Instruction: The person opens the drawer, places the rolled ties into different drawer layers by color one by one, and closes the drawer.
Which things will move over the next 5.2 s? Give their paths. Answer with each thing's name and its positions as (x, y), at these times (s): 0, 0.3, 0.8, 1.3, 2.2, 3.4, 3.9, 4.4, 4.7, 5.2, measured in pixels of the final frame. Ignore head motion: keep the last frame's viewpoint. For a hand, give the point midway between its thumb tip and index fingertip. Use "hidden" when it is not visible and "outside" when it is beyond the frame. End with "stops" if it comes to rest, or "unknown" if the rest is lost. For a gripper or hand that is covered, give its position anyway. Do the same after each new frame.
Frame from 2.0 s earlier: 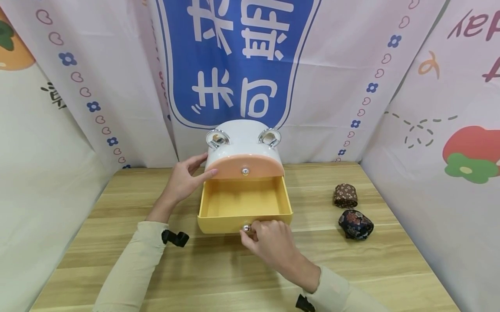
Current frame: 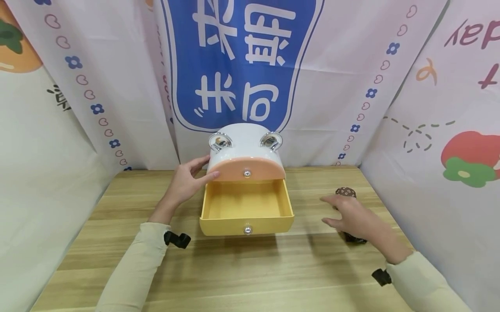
right hand: (315, 209) (330, 199) (344, 195) (351, 196) (344, 199) (343, 202) (343, 202) (346, 200) (347, 198) (348, 197)

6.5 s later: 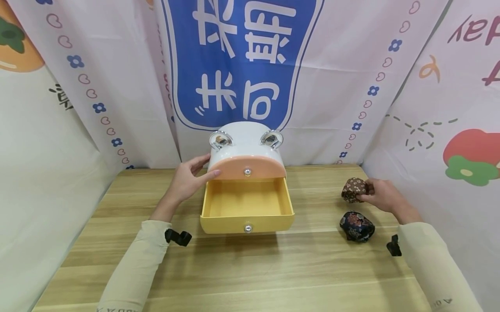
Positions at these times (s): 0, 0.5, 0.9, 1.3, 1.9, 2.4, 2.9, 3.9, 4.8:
rolled brown patterned tie: (355, 190) (355, 189) (355, 188) (352, 187) (343, 188) (333, 187) (323, 185) (310, 175) (289, 175)
right hand: (353, 193) (354, 192) (354, 192) (351, 190) (342, 190) (331, 188) (321, 187) (308, 175) (288, 175)

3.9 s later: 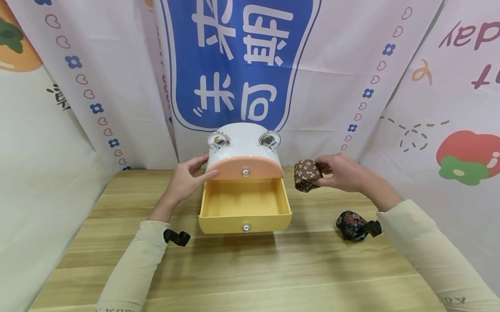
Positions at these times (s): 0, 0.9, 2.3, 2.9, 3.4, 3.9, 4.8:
rolled brown patterned tie: (307, 175) (287, 175) (262, 187) (255, 194) (252, 198) stops
right hand: (305, 175) (286, 175) (262, 185) (255, 193) (251, 198) stops

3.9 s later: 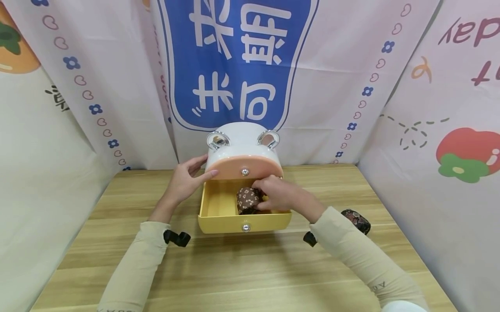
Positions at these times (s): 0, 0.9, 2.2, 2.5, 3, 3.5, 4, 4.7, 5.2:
right hand: (248, 200) (252, 200) (250, 213) (251, 219) (251, 232) (246, 238) (244, 237) (243, 233) (243, 232)

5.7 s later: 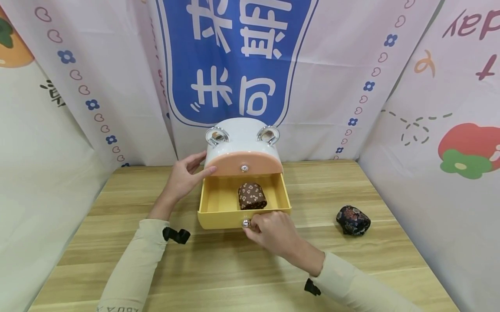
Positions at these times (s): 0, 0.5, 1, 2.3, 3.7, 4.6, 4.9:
yellow drawer: (244, 211) (244, 206) (244, 200) (243, 191) (243, 186) stops
right hand: (243, 228) (243, 224) (242, 217) (241, 205) (241, 198) (243, 193) (243, 192)

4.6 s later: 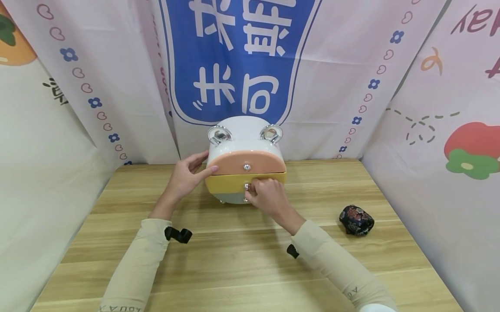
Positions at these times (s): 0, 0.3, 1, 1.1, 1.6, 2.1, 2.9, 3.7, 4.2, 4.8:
right hand: (245, 192) (245, 192) (245, 198) (245, 199) (243, 203) stops

